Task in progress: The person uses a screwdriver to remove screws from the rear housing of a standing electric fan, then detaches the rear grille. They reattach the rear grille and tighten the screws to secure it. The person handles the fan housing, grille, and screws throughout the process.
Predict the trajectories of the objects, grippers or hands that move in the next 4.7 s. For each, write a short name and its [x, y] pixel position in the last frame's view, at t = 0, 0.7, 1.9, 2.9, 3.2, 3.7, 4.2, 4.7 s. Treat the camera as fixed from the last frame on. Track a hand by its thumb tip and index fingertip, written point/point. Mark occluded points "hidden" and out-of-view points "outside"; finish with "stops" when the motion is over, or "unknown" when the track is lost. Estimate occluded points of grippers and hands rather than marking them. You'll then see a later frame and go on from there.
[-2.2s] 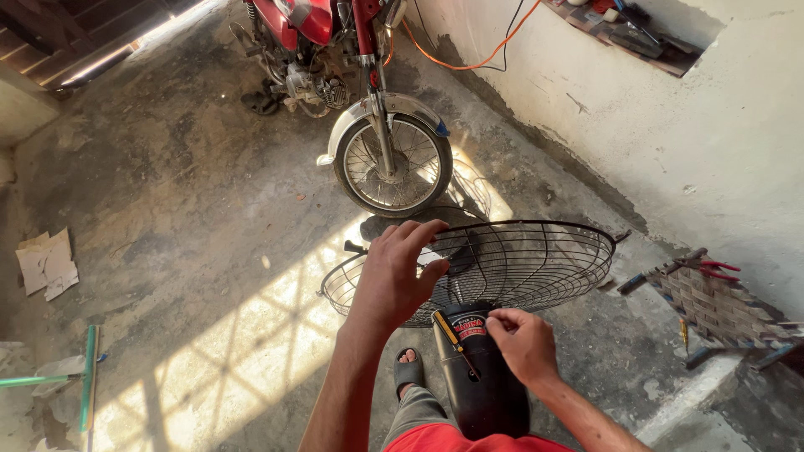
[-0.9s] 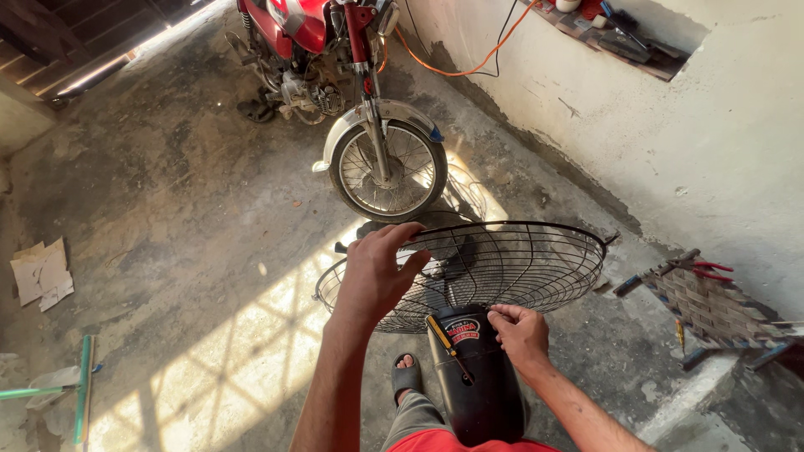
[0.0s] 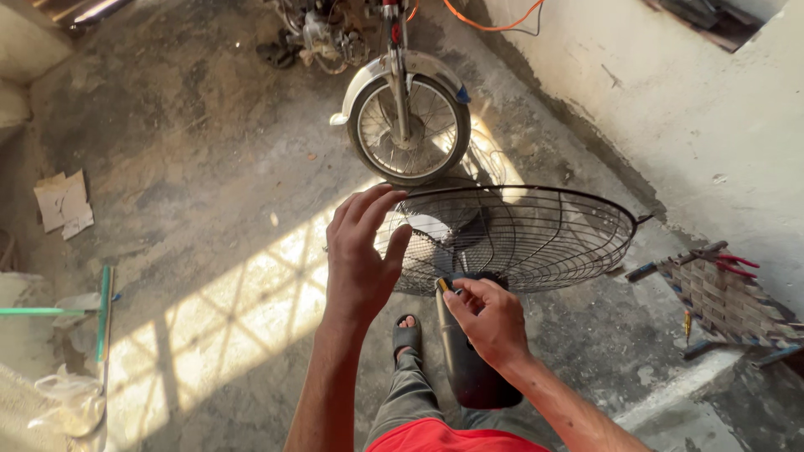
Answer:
left hand: [409, 231]/[402, 196] [277, 278]/[273, 247] [500, 386]/[509, 349] outside/[596, 424] [566, 421]/[551, 394] [518, 398]/[507, 379] [523, 409]/[513, 391] [490, 384]/[483, 371]
right hand: [448, 296]/[455, 286] [354, 292]/[352, 285] [639, 401]/[611, 376] [610, 418]/[598, 409] [571, 407]/[564, 401] [532, 406]/[530, 398] [514, 408]/[515, 402] [508, 391]/[510, 383]

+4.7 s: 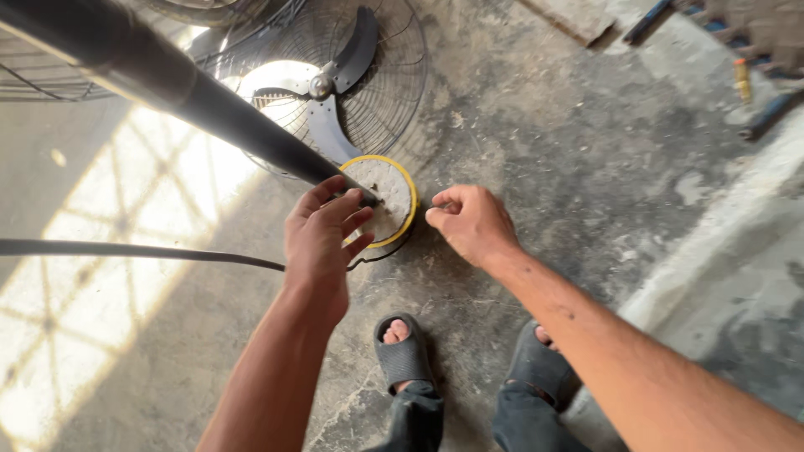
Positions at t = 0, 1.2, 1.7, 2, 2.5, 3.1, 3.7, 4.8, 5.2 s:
small metal screw: hidden hidden hidden hidden [441, 180] [541, 14] hidden hidden hidden
left hand: [354, 195]/[346, 180] [388, 209]/[386, 203] [388, 211]/[389, 205] [391, 210]/[393, 205] [439, 178]/[443, 181] [553, 16]/[521, 39] unknown
right hand: [431, 215]/[441, 203] [393, 201]/[402, 193] [401, 194]/[407, 203] [409, 199]/[408, 206] [449, 170]/[446, 173] outside unknown

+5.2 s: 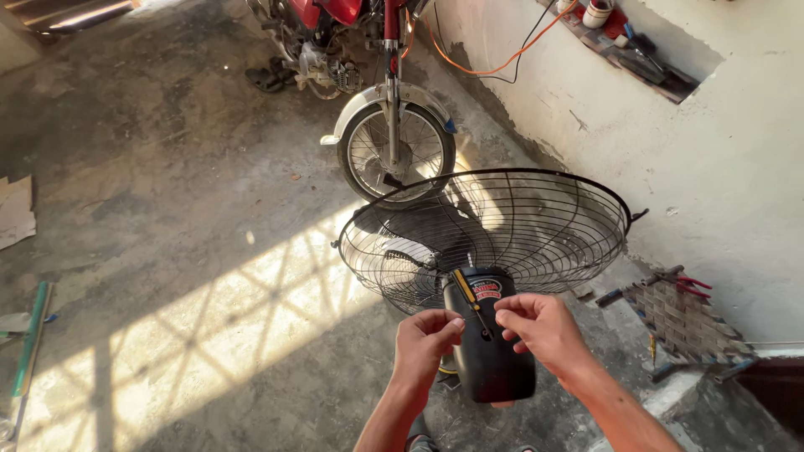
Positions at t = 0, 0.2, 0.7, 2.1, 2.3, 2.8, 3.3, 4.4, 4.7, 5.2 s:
yellow and black screwdriver: [471, 301] [471, 301] [472, 299] [470, 255] [499, 273] [507, 302] stops
small metal screw: [462, 319] [459, 322] [452, 316] [450, 314] [457, 311] [461, 292] stops
left hand: [461, 322]/[463, 322] [454, 322]/[456, 325] [449, 317]/[452, 317] [446, 315]/[448, 317] [453, 312]/[455, 314] [458, 291]/[462, 294] stops
right hand: [499, 313]/[494, 309] [490, 319]/[495, 306] [477, 318]/[486, 292] [470, 271]/[470, 266] [494, 281]/[500, 277] [480, 294]/[486, 277] [479, 298]/[477, 271] [481, 302]/[471, 278] [473, 299]/[471, 276] [480, 300]/[473, 278]

